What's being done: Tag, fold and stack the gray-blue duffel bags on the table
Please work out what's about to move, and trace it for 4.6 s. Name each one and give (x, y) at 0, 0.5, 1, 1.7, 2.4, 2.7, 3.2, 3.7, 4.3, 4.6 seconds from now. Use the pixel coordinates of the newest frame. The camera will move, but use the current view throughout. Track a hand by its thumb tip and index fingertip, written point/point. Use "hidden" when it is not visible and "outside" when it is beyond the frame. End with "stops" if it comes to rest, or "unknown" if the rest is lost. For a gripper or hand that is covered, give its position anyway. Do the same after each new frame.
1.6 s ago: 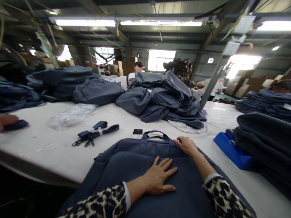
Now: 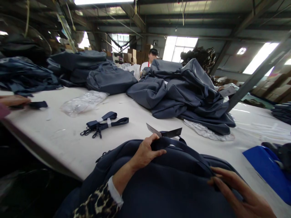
gray-blue duffel bag: (161, 185) (149, 180) (146, 180) (153, 182) (157, 182) (161, 183) (162, 189) (164, 191) (167, 192) (168, 196)
bunch of black and white hang tags: (166, 132) (162, 128) (161, 127) (161, 138) (151, 138) (156, 154) (157, 171) (154, 174) (160, 171) (160, 171)
left hand: (167, 151)/(161, 143) (163, 150)/(162, 146) (157, 146)/(162, 139) (157, 145)/(162, 138) (147, 137)/(150, 137) (152, 158)/(154, 156) (160, 166)/(160, 165) (158, 168)/(158, 158) (164, 148)/(165, 150) (159, 147)/(159, 149)
right hand: (212, 182)/(209, 168) (167, 157)/(168, 145) (159, 151)/(159, 143) (166, 169)/(167, 174) (171, 142)/(170, 144) (172, 139)/(172, 141) (171, 139)/(171, 141) (170, 141)/(170, 143) (170, 143)/(169, 143) (170, 141)/(171, 138)

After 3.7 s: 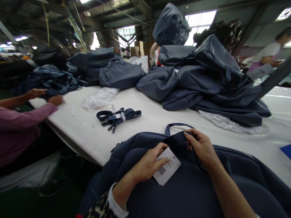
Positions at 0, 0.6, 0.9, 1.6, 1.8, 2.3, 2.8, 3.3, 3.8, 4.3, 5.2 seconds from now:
gray-blue duffel bag: (177, 185) (181, 185) (183, 189) (184, 203) (188, 213) (188, 213) (188, 213) (177, 196) (185, 212) (183, 199) (189, 190)
bunch of black and white hang tags: (166, 166) (173, 164) (173, 164) (167, 172) (166, 176) (171, 173) (163, 174) (155, 164) (165, 168) (164, 172) (162, 177)
left hand: (171, 160)/(170, 150) (177, 140)/(178, 143) (171, 139)/(171, 141) (170, 165)/(165, 151) (165, 168)/(167, 151) (171, 174)/(167, 159) (159, 163)/(164, 164) (159, 170)/(158, 159) (169, 159)/(166, 167) (170, 151)/(172, 150) (173, 168)/(165, 154)
right hand: (183, 132)/(183, 134) (183, 134)/(182, 134) (184, 133)/(185, 130) (184, 174)/(170, 156) (181, 170)/(172, 157) (178, 164)/(176, 154) (167, 166)/(169, 155) (158, 154)/(155, 149) (169, 151)/(164, 150) (204, 153)/(204, 148) (218, 172)/(223, 175)

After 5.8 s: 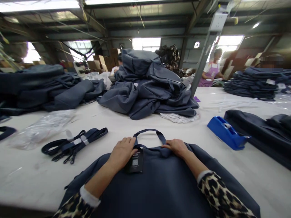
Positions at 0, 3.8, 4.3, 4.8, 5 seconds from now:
gray-blue duffel bag: (157, 185) hidden hidden (157, 180) (158, 178)

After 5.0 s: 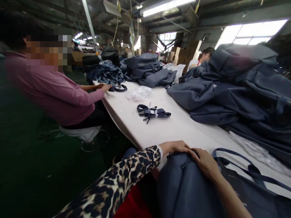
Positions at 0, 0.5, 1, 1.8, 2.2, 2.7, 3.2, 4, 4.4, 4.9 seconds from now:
gray-blue duffel bag: (216, 194) (208, 182) (206, 185) (207, 187) (207, 189) (202, 186) outside outside outside outside
bunch of black and white hang tags: (234, 185) (234, 185) (234, 185) (234, 185) (234, 185) (234, 185) (234, 185) (250, 193) (288, 208) (288, 208)
left hand: (193, 153)/(192, 154) (179, 179)/(180, 163) (179, 181)/(179, 164) (181, 178)/(181, 169) (175, 162)/(175, 157) (191, 203)/(188, 169) (186, 201)/(189, 173) (214, 196)/(218, 178) (211, 195)/(216, 177) unknown
right hand: (190, 150)/(190, 150) (200, 153)/(202, 157) (185, 160)/(188, 154) (188, 158)/(197, 160) (180, 150)/(185, 153) (178, 152)/(184, 154) (183, 148)/(186, 148) (237, 197)/(235, 175) outside outside

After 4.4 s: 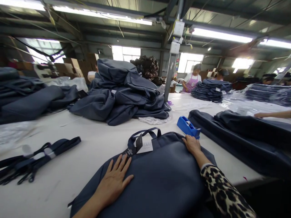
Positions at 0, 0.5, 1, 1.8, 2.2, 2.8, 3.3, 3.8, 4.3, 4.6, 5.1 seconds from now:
gray-blue duffel bag: (150, 179) (151, 178) (152, 174) (160, 168) (156, 169) (156, 170) (161, 166) (164, 158) stops
right hand: (184, 137)/(186, 139) (188, 142)/(187, 136) (189, 148)/(185, 145) (188, 134)/(192, 143) (186, 134)/(192, 142) (182, 139)/(181, 141) (177, 141)/(181, 139) (189, 138)/(188, 138) (192, 136)/(201, 144) (195, 134)/(206, 143) (188, 143)/(187, 142)

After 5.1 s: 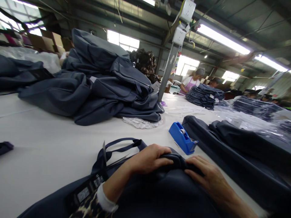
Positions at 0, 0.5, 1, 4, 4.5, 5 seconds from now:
gray-blue duffel bag: (145, 194) (145, 193) (139, 191) hidden outside outside
left hand: (174, 163)/(173, 164) (171, 162)/(161, 167) (163, 154)/(160, 153) unknown
right hand: (186, 170)/(183, 166) (187, 155)/(188, 162) (171, 154)/(175, 162) unknown

